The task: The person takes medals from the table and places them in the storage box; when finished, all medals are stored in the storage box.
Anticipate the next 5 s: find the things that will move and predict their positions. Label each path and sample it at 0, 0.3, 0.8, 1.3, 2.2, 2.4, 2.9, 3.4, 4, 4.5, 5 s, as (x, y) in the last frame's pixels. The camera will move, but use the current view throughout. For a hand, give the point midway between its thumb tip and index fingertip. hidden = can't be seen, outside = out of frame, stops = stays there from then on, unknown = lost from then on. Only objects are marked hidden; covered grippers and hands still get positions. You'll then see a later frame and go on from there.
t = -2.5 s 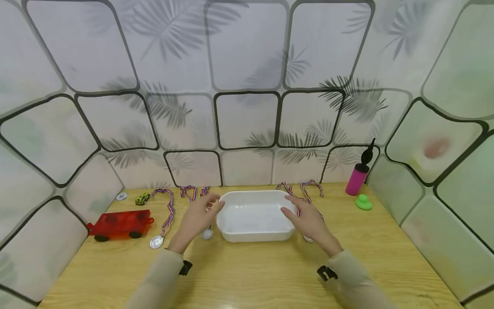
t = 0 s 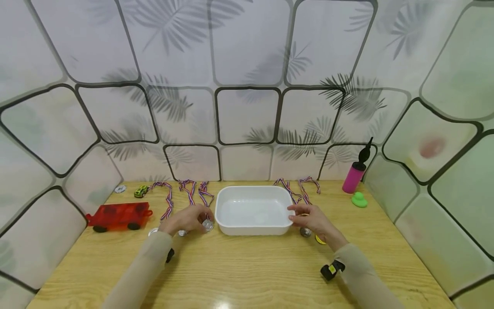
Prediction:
silver medal with striped ribbon: (208, 225) (206, 220) (205, 201) (205, 183) (199, 155) (201, 149) (211, 135) (224, 146) (240, 167) (254, 180) (264, 186)
left hand: (210, 227) (209, 219) (206, 199) (206, 181) (200, 152) (202, 145) (212, 133) (225, 143) (242, 164) (256, 178) (266, 185)

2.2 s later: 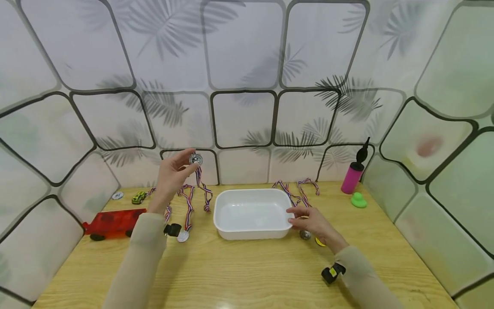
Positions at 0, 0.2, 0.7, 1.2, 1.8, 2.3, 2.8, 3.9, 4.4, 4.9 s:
silver medal with striped ribbon: (196, 160) (198, 153) (207, 140) (221, 150) (238, 171) (252, 183) (263, 189) (273, 203) (275, 210) (272, 214)
left hand: (197, 157) (199, 150) (208, 138) (222, 147) (240, 168) (254, 181) (264, 188) (274, 203) (274, 209) (271, 214)

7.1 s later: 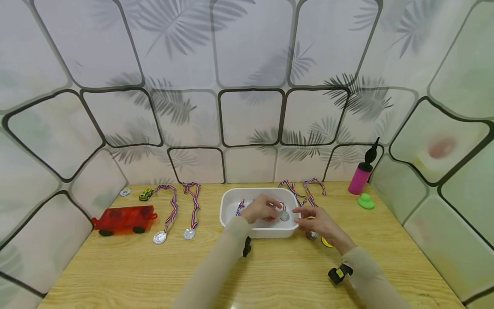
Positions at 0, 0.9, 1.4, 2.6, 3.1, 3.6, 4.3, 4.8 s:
silver medal with striped ribbon: (189, 233) (189, 233) (189, 233) (190, 234) (190, 233) (191, 233) (196, 228) (201, 207)
left hand: (280, 212) (256, 206) (231, 205) (190, 227) (194, 232) (193, 235) (200, 228) (205, 204)

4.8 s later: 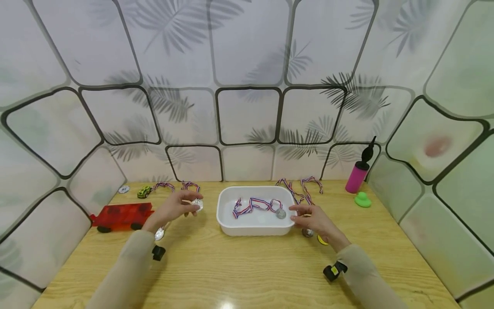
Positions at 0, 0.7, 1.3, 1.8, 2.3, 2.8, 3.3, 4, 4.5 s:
silver medal with striped ribbon: (198, 204) (201, 178) (200, 160) (205, 145) (210, 135) (226, 137) (229, 148) (242, 170) (251, 181)
left hand: (202, 202) (204, 177) (203, 157) (208, 144) (212, 135) (228, 136) (232, 148) (244, 168) (255, 180)

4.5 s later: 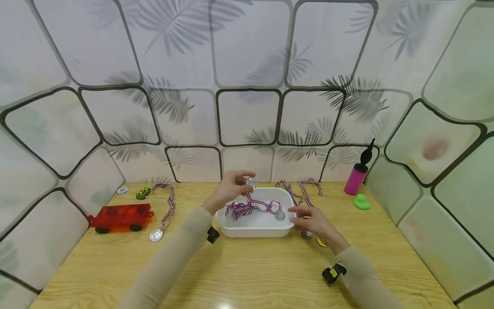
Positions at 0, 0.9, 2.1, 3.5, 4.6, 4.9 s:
silver medal with striped ribbon: (251, 182) (272, 205) (269, 211) (270, 219) stops
left hand: (254, 181) (272, 199) (269, 212) (258, 207) (213, 204) (198, 209)

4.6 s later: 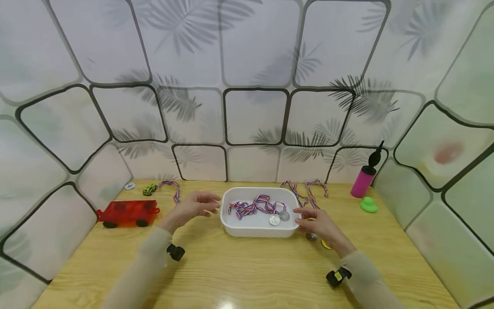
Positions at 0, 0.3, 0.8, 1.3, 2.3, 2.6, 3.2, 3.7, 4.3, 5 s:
silver medal with striped ribbon: (162, 232) (162, 232) (162, 232) (162, 232) (164, 230) (165, 231) (170, 234) (182, 226) (192, 219) (205, 199)
left hand: (218, 202) (203, 207) (186, 212) (173, 223) (166, 231) (170, 232) (175, 235) (187, 228) (195, 214) (206, 195)

